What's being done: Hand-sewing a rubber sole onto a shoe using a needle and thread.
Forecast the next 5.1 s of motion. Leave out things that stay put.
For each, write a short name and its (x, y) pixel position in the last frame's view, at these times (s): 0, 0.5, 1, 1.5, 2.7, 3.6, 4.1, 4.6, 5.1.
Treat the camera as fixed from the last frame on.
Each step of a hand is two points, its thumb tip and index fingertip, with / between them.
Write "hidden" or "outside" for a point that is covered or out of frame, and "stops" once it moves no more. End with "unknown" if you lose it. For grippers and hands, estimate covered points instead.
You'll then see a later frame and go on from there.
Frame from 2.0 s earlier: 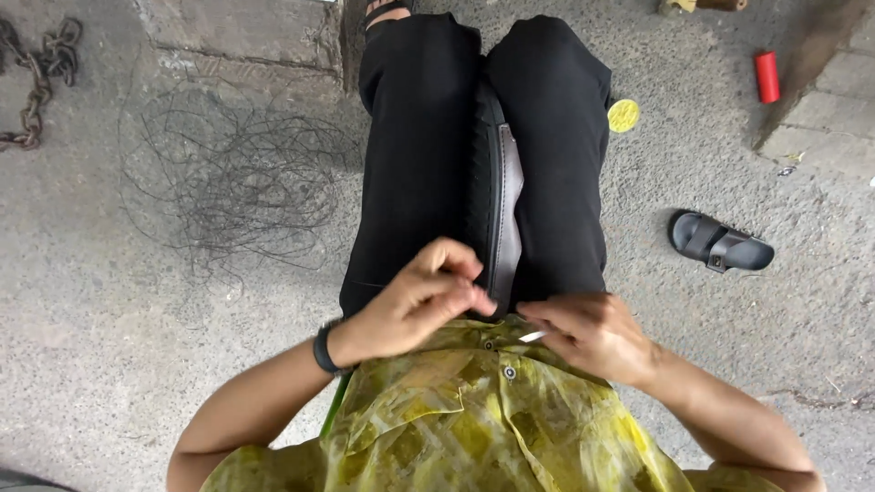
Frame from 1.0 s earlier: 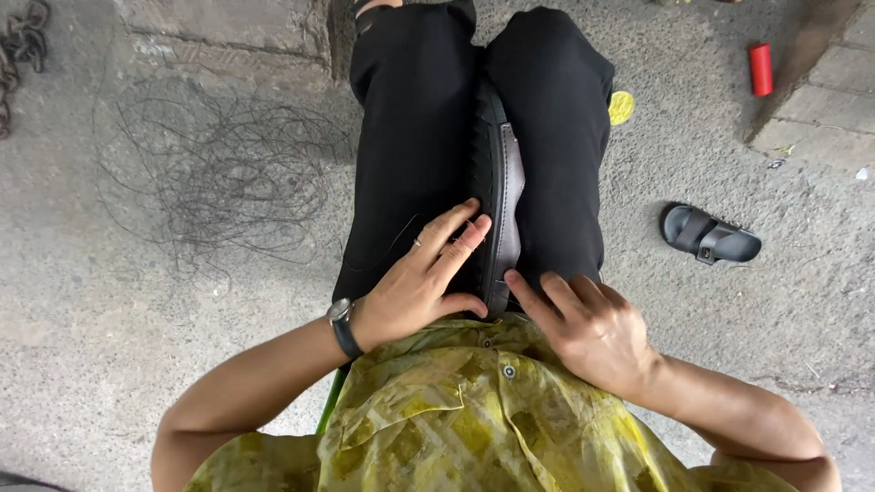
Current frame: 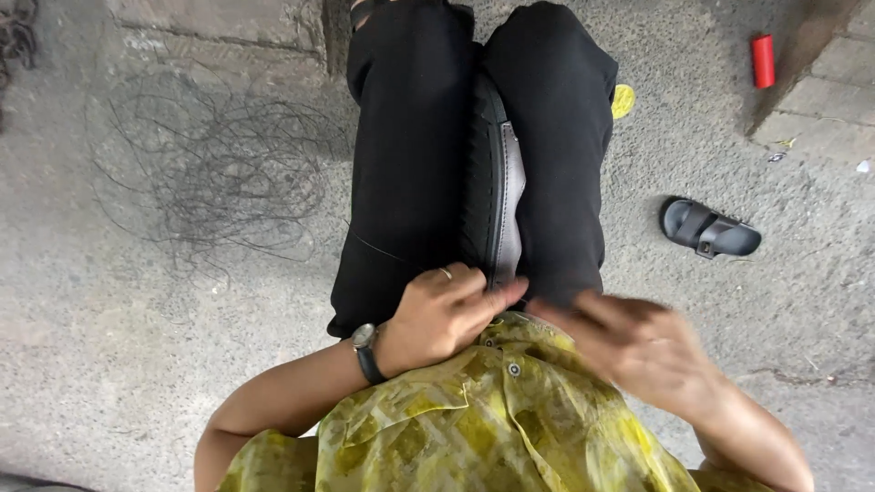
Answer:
wooden-handled stitching awl: (591, 328) (770, 303) (548, 298) (543, 282) (538, 287) (536, 288) (548, 314) (565, 314) (545, 274)
black sewing thread: (383, 251) (554, 283) (465, 226) (382, 211) (363, 275) (380, 261) (371, 265) (366, 247) (374, 235)
left hand: (490, 297)/(514, 282) (489, 314)/(476, 290) (457, 161)/(467, 212) (482, 299)/(484, 215) (473, 294)/(469, 266) (503, 307)/(492, 308) (475, 297)/(458, 300) (467, 216)/(487, 257) (476, 258)/(472, 183)
right hand: (577, 313)/(542, 300) (540, 316)/(537, 292) (526, 295)/(510, 291) (553, 286)/(511, 270) (529, 300)/(504, 276) (551, 298)/(531, 292) (535, 319)/(534, 282) (533, 303)/(520, 292) (553, 281)/(513, 262)

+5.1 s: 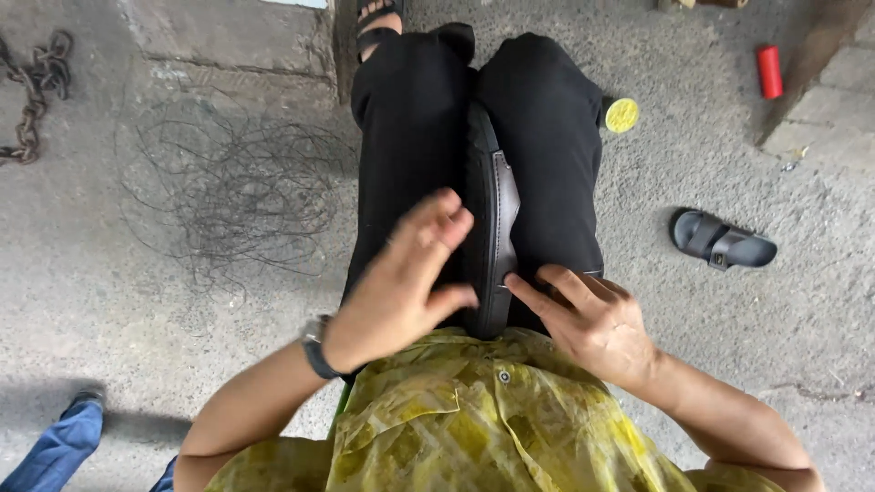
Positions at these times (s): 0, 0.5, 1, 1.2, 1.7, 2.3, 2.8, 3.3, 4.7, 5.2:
wooden-handled stitching awl: (544, 291) (526, 288) (522, 286) (606, 301) (660, 335) (561, 312) (543, 284) (526, 277) (559, 299) (560, 304)
black sewing thread: (378, 255) (386, 244) (461, 282) (531, 281) (379, 289) (386, 250) (393, 215) (383, 213) (380, 275) (477, 245)
left hand: (475, 277)/(468, 207) (495, 308)/(496, 219) (475, 296)/(468, 267) (499, 296)/(496, 271) (494, 328)/(491, 320) (453, 183)/(468, 241) (485, 302)/(483, 220) (496, 299)/(488, 224) (496, 314)/(462, 272) (458, 164)/(486, 202)
right hand: (552, 298)/(512, 280) (522, 291)/(504, 274) (517, 299)/(508, 279) (585, 297)/(554, 279) (569, 333)/(553, 322) (533, 301)/(515, 298) (546, 289)/(513, 274) (525, 284)/(505, 268) (541, 319)/(552, 265) (524, 290)/(513, 281)

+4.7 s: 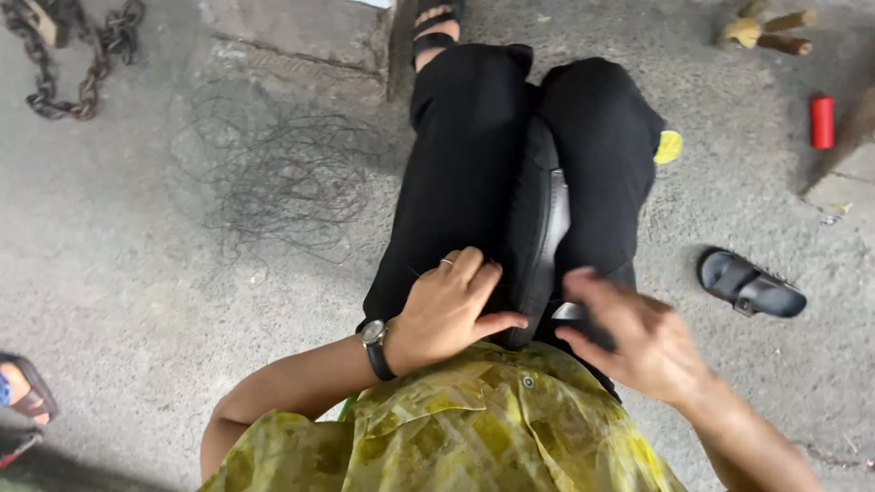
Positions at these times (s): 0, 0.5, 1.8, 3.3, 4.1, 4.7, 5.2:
wooden-handled stitching awl: (591, 317) (591, 322) (553, 294) (577, 306) (620, 348) (591, 324) (588, 292)
black sewing thread: (416, 271) (518, 253) hidden (430, 271) (439, 283) (468, 255) (493, 232)
left hand: (524, 324)/(495, 278) (515, 172)/(535, 213) (520, 329)/(528, 229) (535, 326)/(524, 322) (525, 333)/(518, 325) (510, 194)/(519, 249) (527, 308)/(538, 205)
right hand: (569, 335)/(589, 283) (555, 304)/(546, 293) (537, 303)/(537, 285) (594, 318)/(577, 302) (605, 342)/(585, 345) (571, 315)/(554, 309) (595, 298)/(555, 275)

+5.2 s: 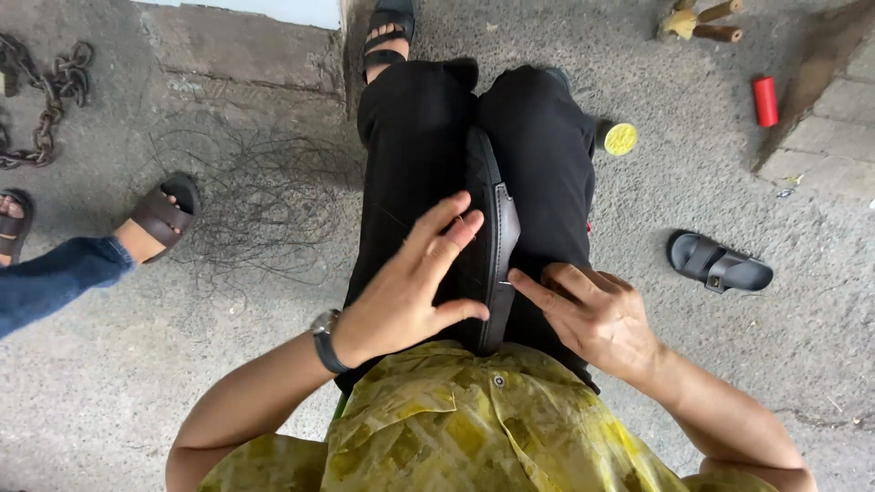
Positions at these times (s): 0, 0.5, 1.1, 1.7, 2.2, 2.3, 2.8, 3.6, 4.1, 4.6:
black-soled sandal with dark brown strap: (492, 242) (494, 240) (492, 235) (492, 237) (483, 223) (485, 219) (482, 232) (503, 233) (503, 233) (501, 240)
wooden-handled stitching awl: (547, 288) (546, 290) (526, 291) (550, 309) (640, 334) (590, 310) (562, 330) (577, 329) (557, 282) (552, 287)
black sewing thread: (446, 239) (398, 225) (397, 252) (396, 276) (396, 271) (396, 270) (385, 283) hidden hidden (479, 220)
left hand: (488, 310)/(483, 209) (492, 314)/(490, 219) (468, 308)/(476, 303) (500, 307)/(506, 308) (515, 339)/(499, 332) (512, 334)/(507, 325) (514, 356)/(501, 348) (473, 259)/(483, 300) (458, 219)/(459, 171) (503, 306)/(499, 207)
right hand: (555, 294)/(513, 275) (553, 298)/(515, 279) (513, 299)/(514, 280) (561, 315)/(543, 297) (667, 335)/(634, 310) (572, 333)/(567, 266) (531, 331)/(524, 302) (543, 318)/(534, 309) (560, 288)/(526, 271) (554, 291)/(517, 272)

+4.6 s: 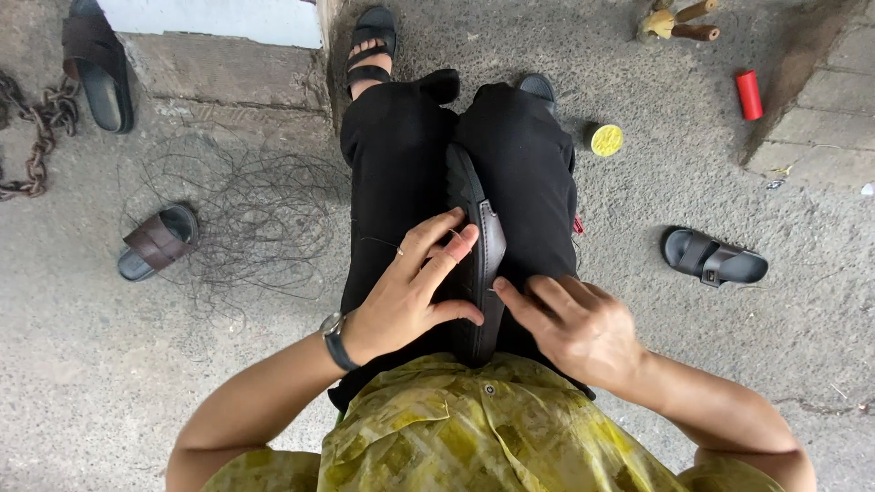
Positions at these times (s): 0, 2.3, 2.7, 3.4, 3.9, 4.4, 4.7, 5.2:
wooden-handled stitching awl: (533, 297) (545, 305) (537, 300) (536, 290) (513, 285) (621, 289) (531, 291) (529, 291)
black sewing thread: (457, 235) (522, 289) (493, 274) (443, 248) (373, 275) (531, 294) (383, 281) (382, 278)
left hand: (486, 318)/(475, 222) (481, 318)/(449, 287) (439, 208)/(450, 264) (478, 311)/(469, 226) (469, 319)/(449, 324) (495, 297)/(499, 270) (494, 316)/(495, 315) (498, 312)/(484, 317)
right hand: (536, 301)/(498, 283) (536, 331)/(532, 275) (513, 306)/(499, 303) (543, 290)/(497, 276) (502, 298)/(499, 278) (607, 290)/(541, 276) (544, 298)/(522, 296) (540, 298)/(520, 289)

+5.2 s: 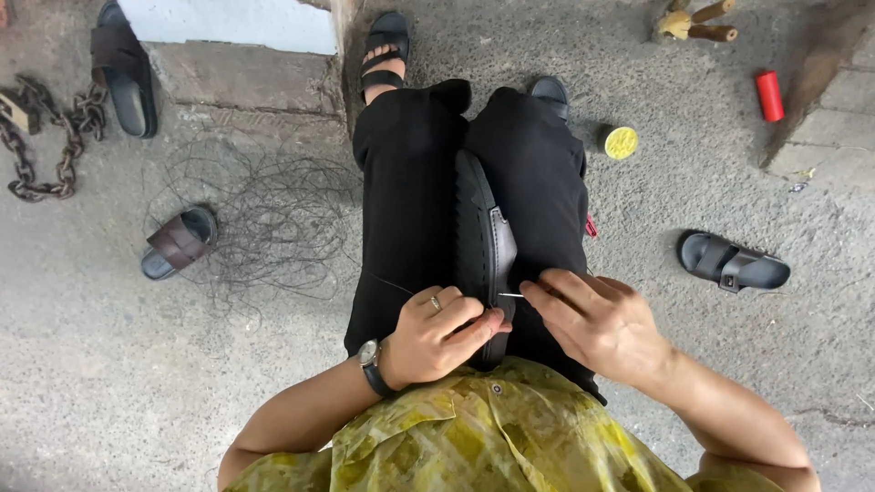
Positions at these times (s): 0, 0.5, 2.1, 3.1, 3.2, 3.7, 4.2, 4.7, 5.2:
wooden-handled stitching awl: (536, 297) (586, 306) (523, 285) (699, 329) (652, 308) (561, 297) (555, 275) (524, 279) (551, 282)
black sewing thread: (391, 283) (525, 291) hidden (389, 273) (561, 273) (471, 234) (455, 248) (415, 260) (375, 272)
left hand: (505, 317)/(491, 323) (491, 327)/(458, 287) (481, 321)/(464, 321) (490, 317)/(486, 306) (494, 314)/(462, 291) (432, 130)/(464, 190) (489, 294)/(478, 241) (492, 288)/(468, 255) (490, 297)/(481, 268)
right hand: (547, 303)/(527, 294) (573, 316)/(563, 271) (515, 294)/(508, 275) (693, 290)/(699, 250) (603, 281)/(606, 233) (527, 284)/(510, 274) (552, 280)/(512, 266) (524, 282)/(507, 265) (553, 290)/(525, 270)

